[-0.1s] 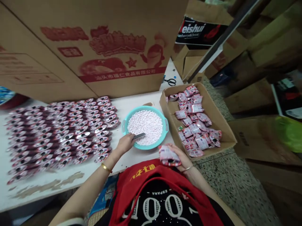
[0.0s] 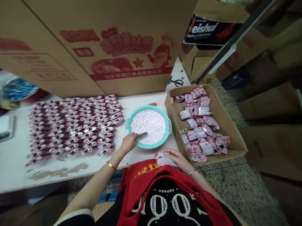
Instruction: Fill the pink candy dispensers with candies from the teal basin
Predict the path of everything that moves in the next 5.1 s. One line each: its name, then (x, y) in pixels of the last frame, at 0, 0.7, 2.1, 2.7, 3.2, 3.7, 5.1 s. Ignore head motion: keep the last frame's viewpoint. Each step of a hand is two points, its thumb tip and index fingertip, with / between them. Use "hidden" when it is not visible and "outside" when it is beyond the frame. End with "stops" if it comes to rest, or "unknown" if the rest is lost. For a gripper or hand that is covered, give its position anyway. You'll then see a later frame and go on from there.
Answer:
metal scoop: (141, 136) (149, 129) (144, 132) (151, 125) (152, 122) (154, 118) (151, 126)
pink candy dispenser: (165, 160) (171, 139) (166, 120) (168, 121) (157, 125) (152, 123) (120, 124)
left hand: (139, 138)/(139, 137) (149, 131)/(152, 128) (139, 132)/(141, 132) (147, 129)/(149, 125) (148, 124)/(149, 127) (148, 125)/(148, 120) (153, 127)/(154, 125)
right hand: (166, 153)/(162, 152) (176, 136)/(169, 136) (165, 123)/(166, 118) (168, 123)/(168, 119) (160, 127)/(158, 122) (164, 121)/(163, 114) (171, 123)/(172, 119)

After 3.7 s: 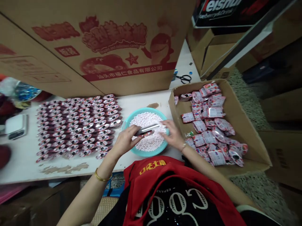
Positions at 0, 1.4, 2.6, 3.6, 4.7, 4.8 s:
metal scoop: (149, 128) (150, 131) (145, 133) (147, 130) (113, 128) (115, 130)
pink candy dispenser: (147, 134) (116, 128) (116, 128) (116, 128) hidden hidden
pink candy dispenser: hidden (169, 131) (165, 125) (155, 132) (114, 133) (115, 135)
pink candy dispenser: hidden (198, 126) (198, 126) (198, 126) (190, 121) (189, 121)
left hand: (142, 136)/(142, 130) (152, 132)/(153, 129) (142, 136)/(145, 135) (140, 133)/(143, 133) (113, 136)/(111, 133) (115, 136)/(114, 133)
right hand: (161, 132)/(160, 123) (169, 134)/(171, 127) (164, 128)/(166, 123) (159, 134)/(155, 129) unknown

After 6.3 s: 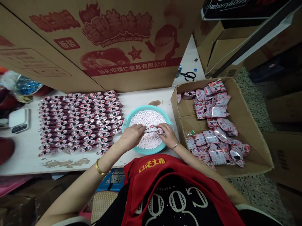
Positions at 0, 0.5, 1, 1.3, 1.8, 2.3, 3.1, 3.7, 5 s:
metal scoop: (148, 130) (141, 133) (150, 133) (147, 130) (156, 130) (113, 130) (140, 125) (153, 132) (148, 131)
pink candy dispenser: (156, 130) (162, 126) (166, 124) (156, 129) (159, 131) (117, 136) hidden hidden hidden
pink candy dispenser: (200, 139) (200, 139) (200, 139) (200, 139) (200, 139) (198, 136) (196, 129) (176, 132) (167, 125)
left hand: (143, 133)/(146, 130) (136, 133)/(139, 133) (146, 137)/(147, 133) (141, 134)/(143, 132) (149, 135)/(151, 126) (114, 140)/(112, 135) (135, 129)/(136, 126) (150, 137)/(152, 133) (147, 135)/(149, 134)
right hand: (160, 133)/(156, 126) (163, 129)/(163, 123) (166, 127)/(166, 121) (161, 132)/(156, 125) (158, 135)/(155, 128) (195, 143)/(188, 136) (196, 129)/(190, 123) (173, 135)/(175, 126) (165, 129)/(167, 123)

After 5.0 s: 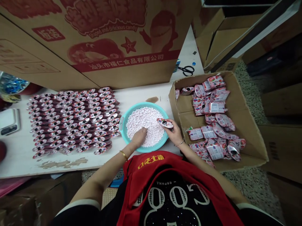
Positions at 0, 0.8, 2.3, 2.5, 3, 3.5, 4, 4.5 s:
metal scoop: (146, 129) (147, 130) (118, 132) (139, 141) (154, 131) (147, 130) (140, 118) (152, 129)
pink candy dispenser: (165, 123) (155, 129) (115, 138) hidden hidden hidden hidden hidden
pink candy dispenser: (195, 134) (195, 134) (195, 125) (180, 127) (171, 132) (156, 129) (163, 125) (167, 122)
left hand: (145, 133)/(147, 132) (140, 134)/(143, 134) (117, 139)/(115, 134) (134, 143)/(135, 142) (151, 134)/(150, 132) (141, 133)/(142, 131) (135, 122)/(137, 121) (149, 135)/(149, 131)
right hand: (163, 127)/(165, 120) (159, 132)/(155, 125) (201, 121)/(200, 117) (186, 123)/(182, 120) (170, 136)/(172, 129) (159, 131)/(157, 127) (164, 127)/(164, 123) (165, 125)/(169, 120)

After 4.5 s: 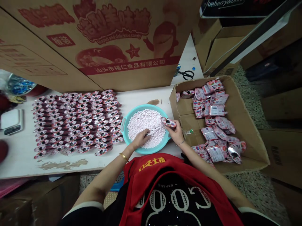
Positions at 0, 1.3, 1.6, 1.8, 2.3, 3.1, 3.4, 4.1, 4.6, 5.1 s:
metal scoop: (154, 131) (128, 138) (113, 144) (117, 142) (142, 124) (149, 131) (148, 130) (142, 136) (149, 133) (150, 128)
pink candy dispenser: (168, 123) (131, 141) (114, 149) (115, 147) hidden hidden hidden hidden hidden hidden
pink candy dispenser: hidden hidden (210, 109) (196, 110) (177, 125) (166, 126) (156, 129) (164, 123) (166, 123) (156, 128)
left hand: (150, 136)/(151, 133) (126, 145)/(127, 137) (111, 152)/(111, 148) (117, 149)/(117, 143) (137, 130)/(138, 128) (145, 136)/(145, 131) (143, 133)/(144, 133) (142, 138)/(143, 138) (144, 137)/(146, 133) (144, 130)/(145, 132)
right hand: (166, 127)/(170, 122) (187, 112)/(193, 105) (201, 111)/(207, 107) (192, 117)/(196, 112) (177, 123)/(180, 118) (166, 130)/(166, 124) (159, 132)/(155, 126) (163, 127)/(164, 121) (165, 126)/(166, 120) (158, 132)/(154, 125)

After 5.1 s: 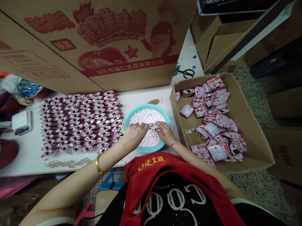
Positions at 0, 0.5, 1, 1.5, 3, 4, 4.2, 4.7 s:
metal scoop: (149, 127) (150, 140) (121, 148) (142, 126) (136, 115) (131, 115) (134, 118) (141, 122)
pink candy dispenser: (155, 127) (151, 138) (122, 150) hidden (121, 148) (121, 148) (121, 148) hidden
pink candy dispenser: (186, 110) (186, 110) (187, 109) (190, 110) (161, 124) (165, 122) (165, 121) (161, 122)
left hand: (143, 129)/(145, 130) (144, 145)/(145, 139) (120, 153)/(118, 147) (137, 131)/(138, 127) (135, 123)/(132, 118) (130, 120)/(126, 117) (131, 122)/(128, 116) (140, 126)/(141, 125)
right hand: (158, 130)/(154, 124) (148, 145)/(145, 136) (183, 112)/(190, 103) (186, 113)/(189, 107) (161, 128)/(160, 121) (163, 125)/(165, 119) (162, 125)/(165, 119) (159, 125)/(160, 119)

